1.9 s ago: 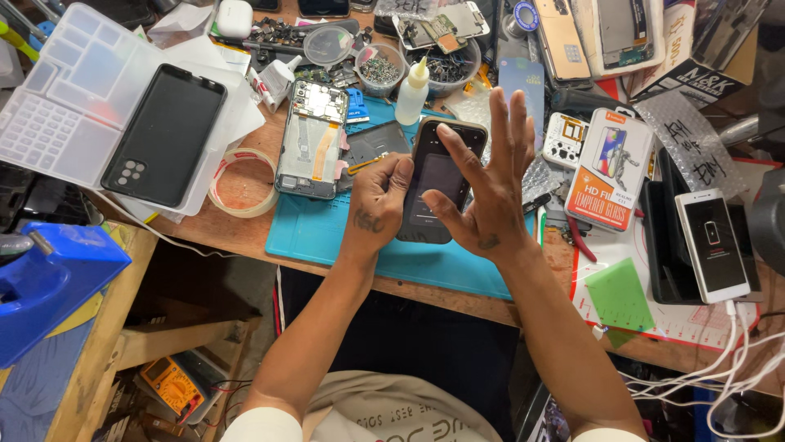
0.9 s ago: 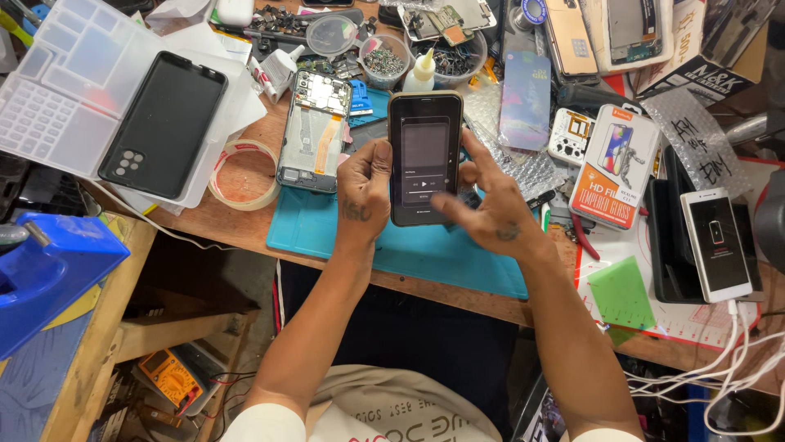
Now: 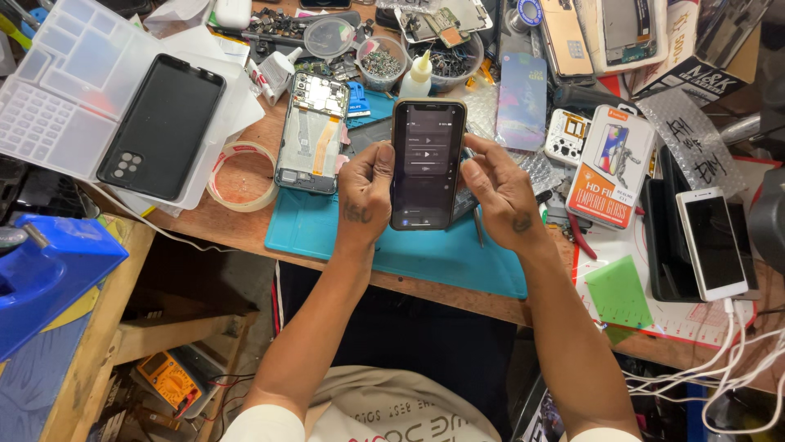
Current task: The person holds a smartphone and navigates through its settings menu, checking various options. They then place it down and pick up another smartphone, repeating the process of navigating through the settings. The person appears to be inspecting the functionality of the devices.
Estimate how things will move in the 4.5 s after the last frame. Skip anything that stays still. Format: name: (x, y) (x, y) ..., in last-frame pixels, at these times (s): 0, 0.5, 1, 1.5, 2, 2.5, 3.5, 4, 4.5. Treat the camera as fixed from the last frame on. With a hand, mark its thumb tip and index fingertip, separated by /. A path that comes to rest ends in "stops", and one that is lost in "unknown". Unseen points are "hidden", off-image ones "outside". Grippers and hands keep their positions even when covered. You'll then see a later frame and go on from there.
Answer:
black smartphone with lit screen: (427, 165) (421, 160) (423, 163) (422, 161) (425, 165) (427, 168) (431, 179) (435, 191) (426, 204)
left hand: (389, 145)/(410, 157) (382, 143)/(406, 152) (386, 145)/(408, 156) (383, 144)/(407, 153) (387, 146)/(411, 151) (391, 148)/(411, 157) (403, 154)/(410, 170) (405, 157)/(412, 168) (404, 161)/(413, 149)
right hand: (466, 169)/(462, 137) (432, 230)/(459, 130) (449, 185)/(457, 130) (454, 179)/(455, 131) (461, 172)/(460, 135) (464, 169)/(459, 141) (495, 150)/(494, 130) outside outside

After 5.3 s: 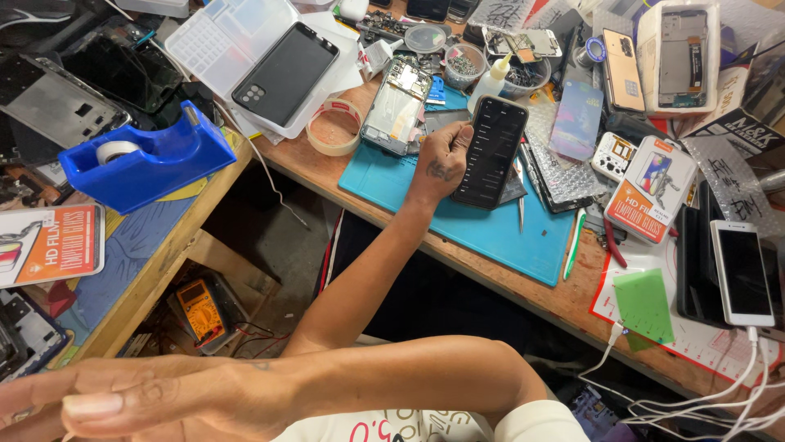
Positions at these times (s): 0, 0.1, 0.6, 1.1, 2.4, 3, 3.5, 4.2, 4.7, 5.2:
black smartphone with lit screen: (491, 152) (490, 152) (488, 153) (483, 151) (475, 158) stops
white iPhone in clear case: hidden hidden (738, 417) (738, 417) (546, 205) (552, 141) (548, 134) (569, 123) (575, 116) (583, 121)
white charging cable: (606, 354) (606, 354) (606, 354) (606, 354) (606, 354) (606, 354) (625, 337) (572, 284) (588, 262) (625, 221)
left hand: (483, 108)/(490, 109) (483, 109)/(489, 113) (483, 109)/(489, 109) (469, 118)/(477, 116) (481, 147)/(465, 123) (546, 215)/(520, 147) (559, 186)/(521, 145) (557, 126)/(578, 142) (569, 150)/(584, 116) (567, 154)/(605, 111)
right hand: (88, 402)/(33, 411) (98, 406)/(31, 412) (281, 331)/(158, 347) (513, 253)/(500, 272) (619, 347)/(609, 318) (624, 325)/(637, 323) (655, 298)/(642, 302) (571, 216)/(569, 219) (569, 212)/(565, 213) (550, 235)/(525, 234)

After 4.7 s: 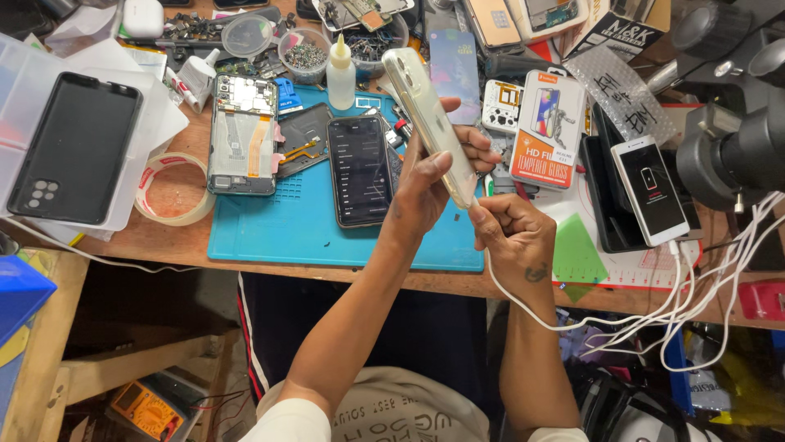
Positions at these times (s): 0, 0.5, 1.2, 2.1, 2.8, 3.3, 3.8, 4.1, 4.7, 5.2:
black smartphone with lit screen: (361, 171) (361, 171) (361, 171) (360, 170) (358, 170) (358, 167) (366, 146) (372, 119) (365, 133) (375, 138)
white iPhone in clear case: (430, 128) (440, 132) (476, 139) (461, 126) (466, 138) (463, 132) stops
white charging cable: (498, 286) (477, 195) stops
left hand: (444, 155)/(453, 99) (441, 165)/(471, 90) (468, 156)/(455, 116) (338, 169)/(312, 147) (339, 166)/(312, 147) (334, 168)/(315, 147) (326, 134)/(338, 108) (328, 115)/(331, 77) (317, 135)/(328, 97) (324, 141)/(337, 100)
right hand: (472, 210)/(471, 208) (461, 241)/(434, 252) (462, 206)/(486, 129) (445, 174)/(497, 113) (437, 183)/(494, 123) (382, 207)/(391, 153) (395, 186)/(398, 125) (400, 166)/(401, 101) (382, 152)/(396, 107) (387, 149)/(391, 104)

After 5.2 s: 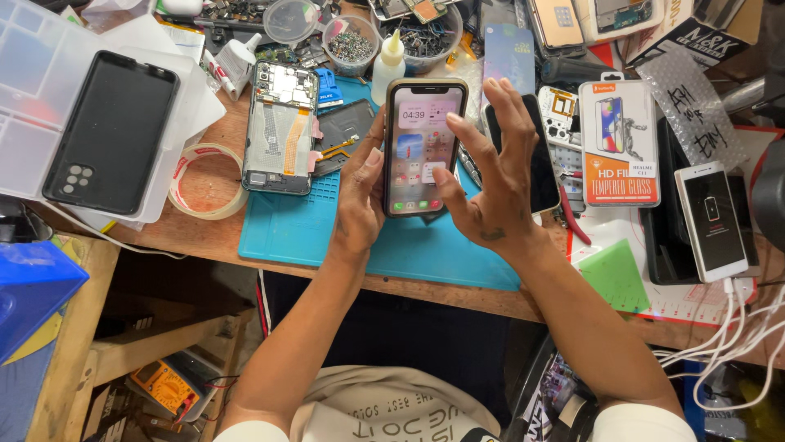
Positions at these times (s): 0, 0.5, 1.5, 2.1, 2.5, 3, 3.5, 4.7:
black smartphone with lit screen: (423, 147) (403, 141) (405, 144) stops
left hand: (375, 152)/(389, 106) (355, 147)/(369, 102) (358, 146)/(372, 104) (361, 149)/(373, 104) (358, 146)/(374, 104) (360, 141)/(392, 131) (365, 144)/(390, 124) (365, 143)/(390, 121)
right hand: (441, 166)/(454, 121) (448, 186)/(435, 173) (443, 178)/(439, 137) (431, 194)/(427, 167) (442, 189)/(446, 149) (437, 188)/(432, 170) (433, 190)/(428, 166) (442, 190)/(422, 160)

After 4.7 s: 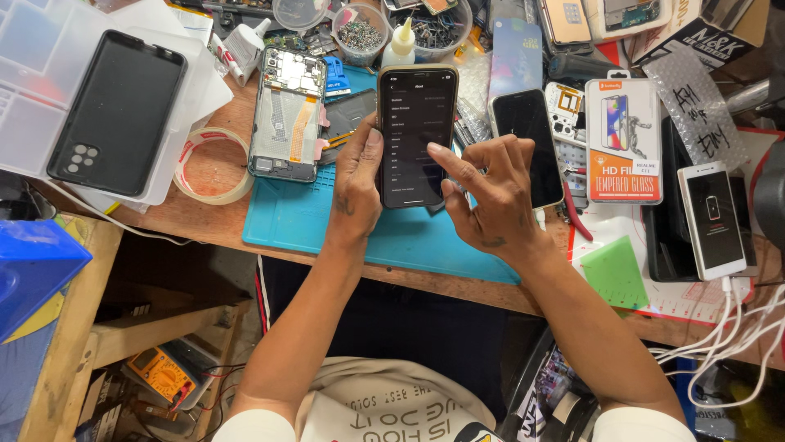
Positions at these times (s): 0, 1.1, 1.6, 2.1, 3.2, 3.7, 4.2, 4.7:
left hand: (374, 131)/(399, 110) (373, 130)/(398, 110) (373, 132)/(399, 111) (374, 132)/(399, 112) (374, 133)/(397, 112) (375, 133)/(398, 111) (370, 133)/(400, 121) (371, 130)/(400, 130)
right hand: (450, 180)/(431, 148) (430, 197)/(417, 181) (431, 199)/(418, 178) (435, 187)/(426, 154) (428, 191)/(426, 156) (441, 177)/(444, 134) (515, 139)/(515, 105) (478, 160)/(474, 144)

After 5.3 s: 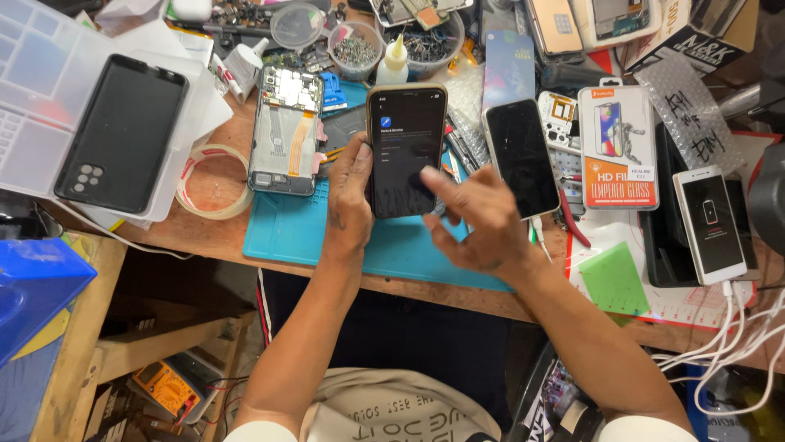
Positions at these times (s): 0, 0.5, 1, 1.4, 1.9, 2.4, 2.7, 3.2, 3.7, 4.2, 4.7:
left hand: (363, 145)/(390, 139) (361, 146)/(386, 131) (357, 144)/(388, 132) (358, 146)/(386, 133) (356, 145)/(386, 132) (358, 148)/(383, 134) (360, 147)/(385, 137) (357, 146)/(383, 136) (353, 146)/(381, 135) (351, 145)/(373, 128) (356, 145)/(382, 135)
right hand: (428, 216)/(427, 171) (415, 224)/(420, 171) (422, 217)/(424, 176) (441, 194)/(443, 172) (432, 206)/(433, 172) (428, 211)/(430, 167) (425, 212)/(427, 169) (426, 213)/(428, 171) (426, 210)/(428, 169) (429, 207)/(431, 166) (472, 209)/(442, 222)

